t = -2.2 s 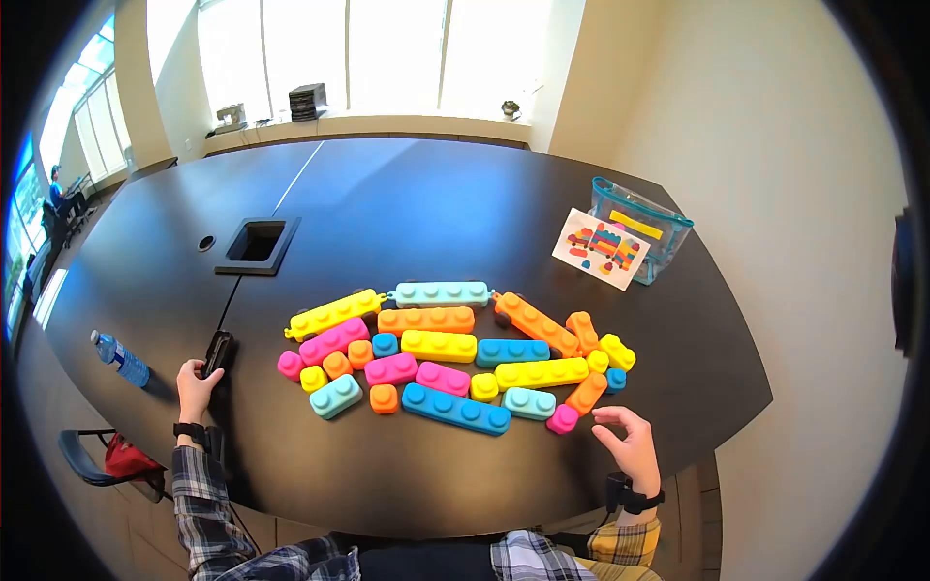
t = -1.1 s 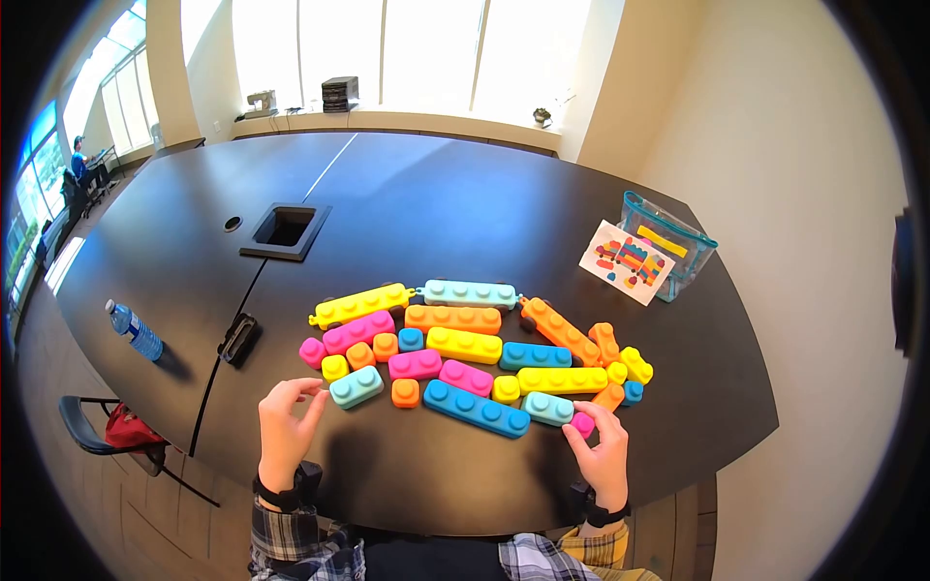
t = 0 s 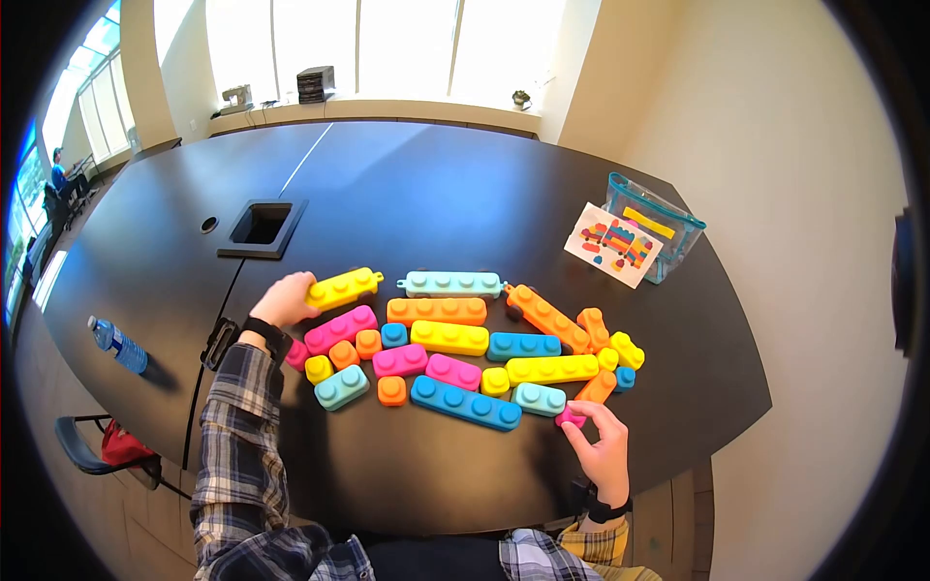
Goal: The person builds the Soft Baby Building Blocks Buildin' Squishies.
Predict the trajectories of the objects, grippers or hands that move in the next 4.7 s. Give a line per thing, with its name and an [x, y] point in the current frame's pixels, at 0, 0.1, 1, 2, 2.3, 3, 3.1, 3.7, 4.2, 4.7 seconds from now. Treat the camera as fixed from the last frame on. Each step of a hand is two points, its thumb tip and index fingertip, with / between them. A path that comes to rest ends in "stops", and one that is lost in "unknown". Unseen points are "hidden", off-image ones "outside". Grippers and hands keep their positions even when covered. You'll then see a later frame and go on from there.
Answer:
yellow wheeled base block: [336, 290] [329, 280] [465, 444] [457, 444] stops
pink one-stud block: [296, 354] [296, 354] [296, 354] [296, 354] [296, 354] [296, 354] [297, 356] [297, 369] [409, 438] [414, 439]
left hand: [316, 307]/[311, 284] [309, 304]/[304, 276] [428, 457]/[438, 427] [422, 460]/[423, 423] [424, 458]/[425, 422] [294, 375]/[297, 340] [292, 374]/[296, 339] [295, 377]/[285, 363] [410, 443]/[409, 426] [419, 450]/[424, 424]
right hand: [563, 422]/[573, 404] [565, 424]/[575, 405] [505, 451]/[508, 430] stops

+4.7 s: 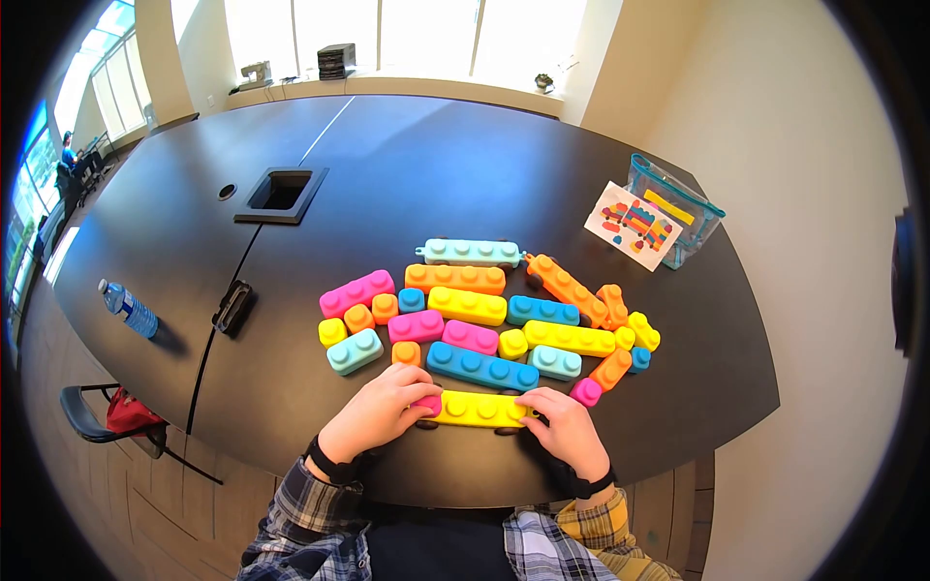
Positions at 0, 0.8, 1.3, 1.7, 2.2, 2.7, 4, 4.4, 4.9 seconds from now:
pink three-stud block: [357, 292] [357, 292] [357, 292] [357, 293] [393, 316] [498, 396] [485, 406] stops
left hand: [432, 416]/[439, 389] [432, 423]/[438, 386] [400, 376]/[396, 349] [332, 304]/[323, 290] [361, 323]/[356, 296] [446, 410]/[446, 369] [432, 411]/[432, 386] stops
right hand: [522, 417]/[522, 399] [524, 419]/[523, 400] [524, 418]/[523, 400] [526, 419]/[523, 400] [528, 411]/[544, 360] [516, 418]/[516, 373] [501, 418]/[503, 391] [496, 418]/[498, 390] [515, 418]/[521, 386]

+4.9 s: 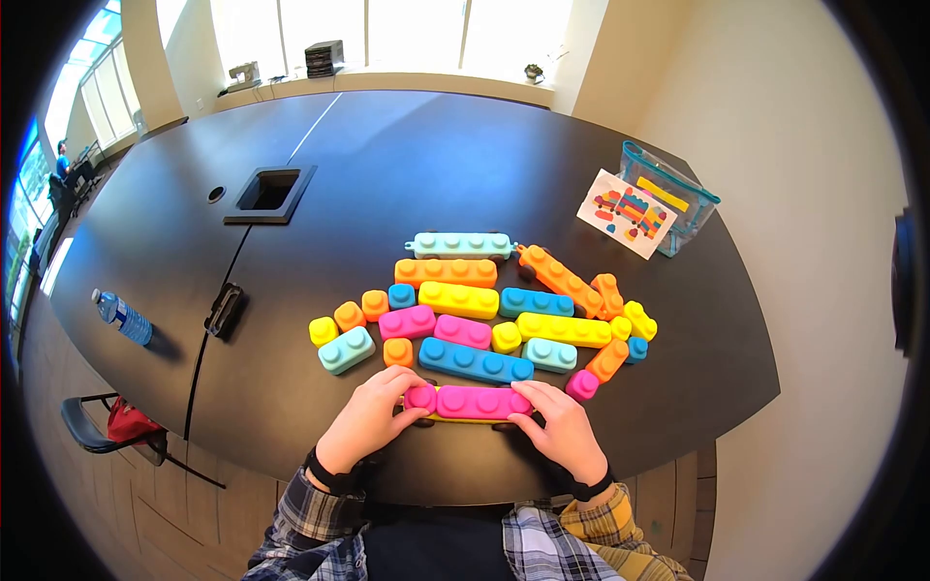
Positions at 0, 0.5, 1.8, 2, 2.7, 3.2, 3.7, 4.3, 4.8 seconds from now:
yellow one-stud block: [323, 331] [324, 331] [440, 397] stops
light blue two-stud block: [346, 350] [346, 350] [346, 350] [346, 350] [346, 350] [346, 350] [348, 350] [446, 384] [493, 391]
left hand: [426, 409]/[423, 385] [317, 342]/[322, 314] [431, 414]/[446, 375] [433, 415]/[449, 377] [444, 417]/[454, 376] [442, 416]/[452, 374] [342, 367]/[333, 334] [414, 396]/[426, 359] [422, 412]/[432, 359]

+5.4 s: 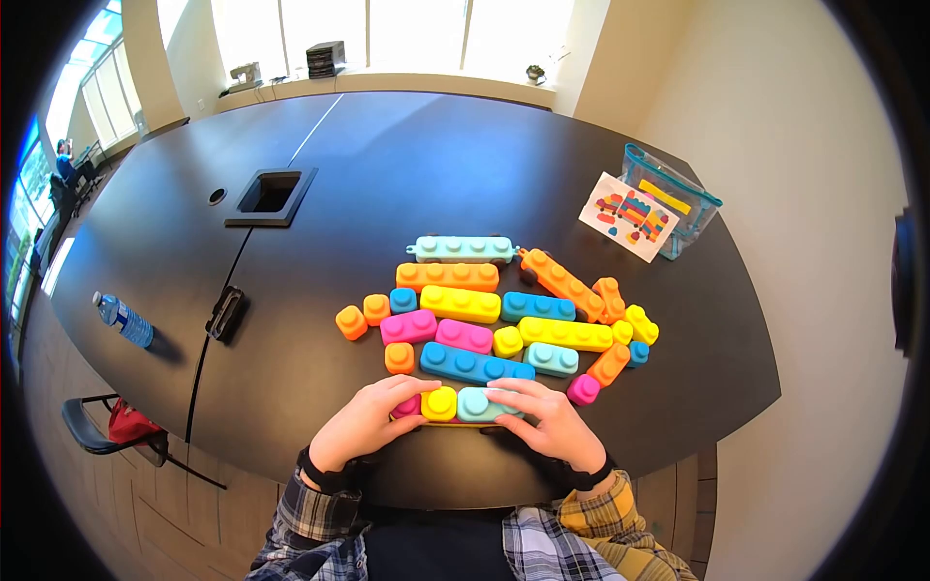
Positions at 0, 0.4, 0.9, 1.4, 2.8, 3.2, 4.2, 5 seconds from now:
orange one-stud block: [352, 322] [352, 322] [352, 322] [352, 322] [462, 402] stops
orange one-stud block: [400, 357] [400, 357] [400, 357] [400, 357] [400, 357] [400, 357] [472, 360] [505, 402]
left hand: [424, 419]/[438, 382] [433, 418]/[440, 383] [433, 415]/[435, 384] [388, 363]/[377, 333] [455, 421]/[471, 385] [418, 373]/[412, 337] [461, 380]/[468, 336] [421, 429]/[428, 380]
right hand: [497, 419]/[487, 391] [497, 419]/[487, 390] [511, 416]/[510, 382] [504, 416]/[503, 383] [496, 422]/[496, 384] [496, 422]/[496, 384] [490, 395]/[498, 342] [518, 420]/[518, 384]

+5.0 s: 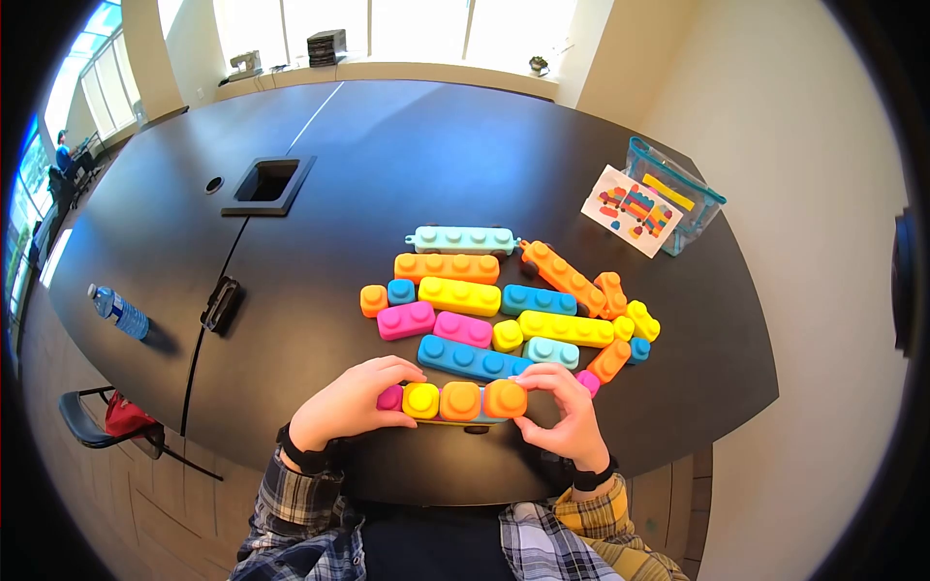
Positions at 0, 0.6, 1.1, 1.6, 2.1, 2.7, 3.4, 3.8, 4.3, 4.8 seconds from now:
yellow wheeled base block: [443, 423] [443, 423] [441, 422] [353, 288] [355, 275] [353, 278] [346, 283] stops
pink one-stud block: [389, 398] [390, 399] hidden hidden hidden [308, 279] stops
yellow one-stud block: [420, 399] [420, 399] [408, 397] [304, 280] [323, 261] stops
light blue two-stud block: [484, 417] [473, 416] [466, 416] [353, 260] [364, 249] stops
orange one-stud block: [461, 401] [461, 401] [447, 393] [320, 248] [343, 234] stops
orange one-stud block: [504, 398] [498, 401] [488, 393] [353, 227] [369, 219] stops
light blue wheeled base block: [464, 238] [464, 238] [464, 238] [464, 238] [464, 238] [464, 238] [459, 240] [465, 236] [491, 341] [468, 405]
left hand: [418, 425]/[425, 375] [413, 423]/[421, 373] [406, 417]/[408, 381] [330, 308]/[319, 271] [332, 287]/[320, 260] [331, 279]/[309, 242] [399, 400]/[391, 383] [404, 405]/[397, 392] [398, 394]/[380, 346] [434, 426]/[438, 375]
right hand: [517, 417]/[518, 380] [502, 423]/[506, 382] [488, 420]/[487, 386] [491, 391]/[487, 352] [524, 392]/[521, 368] [524, 292]/[525, 265] [488, 250]/[484, 226] [492, 247]/[490, 221] [532, 364]/[537, 321] [502, 422]/[506, 388]

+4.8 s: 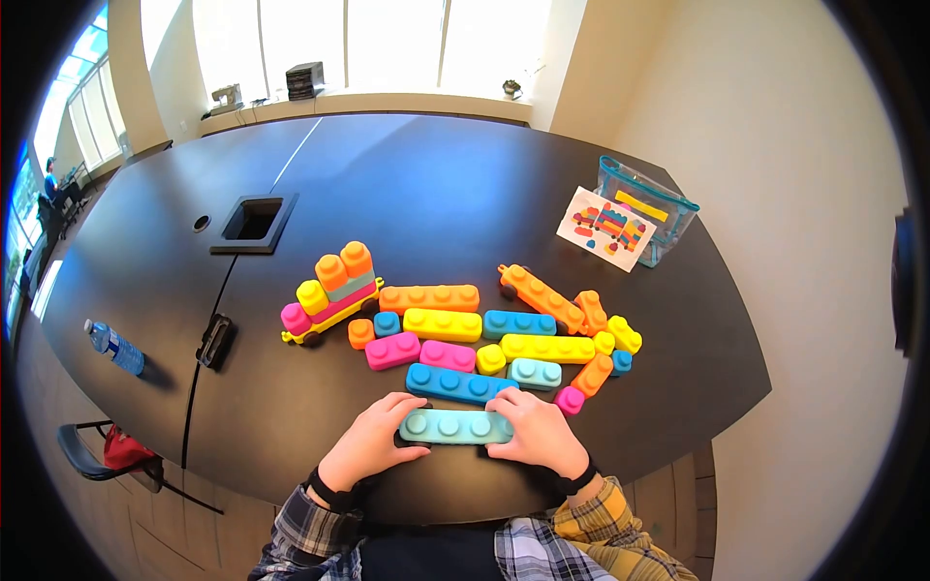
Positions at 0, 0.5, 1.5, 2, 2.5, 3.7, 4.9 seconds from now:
orange four-stud block: [429, 298] [429, 298] [429, 298] [428, 297] [460, 370] [455, 425] [455, 425]
left hand: [426, 448]/[426, 400] [427, 452]/[424, 408] [425, 447]/[416, 404] [425, 449]/[416, 404] [393, 422]/[375, 367] [402, 437]/[401, 410] [380, 357]/[377, 335]
right hand: [491, 441]/[492, 408] [485, 447]/[490, 417] [485, 333]/[484, 312] [466, 291]/[471, 282] [516, 370]/[522, 346] [503, 431]/[509, 409] [503, 431]/[509, 407]

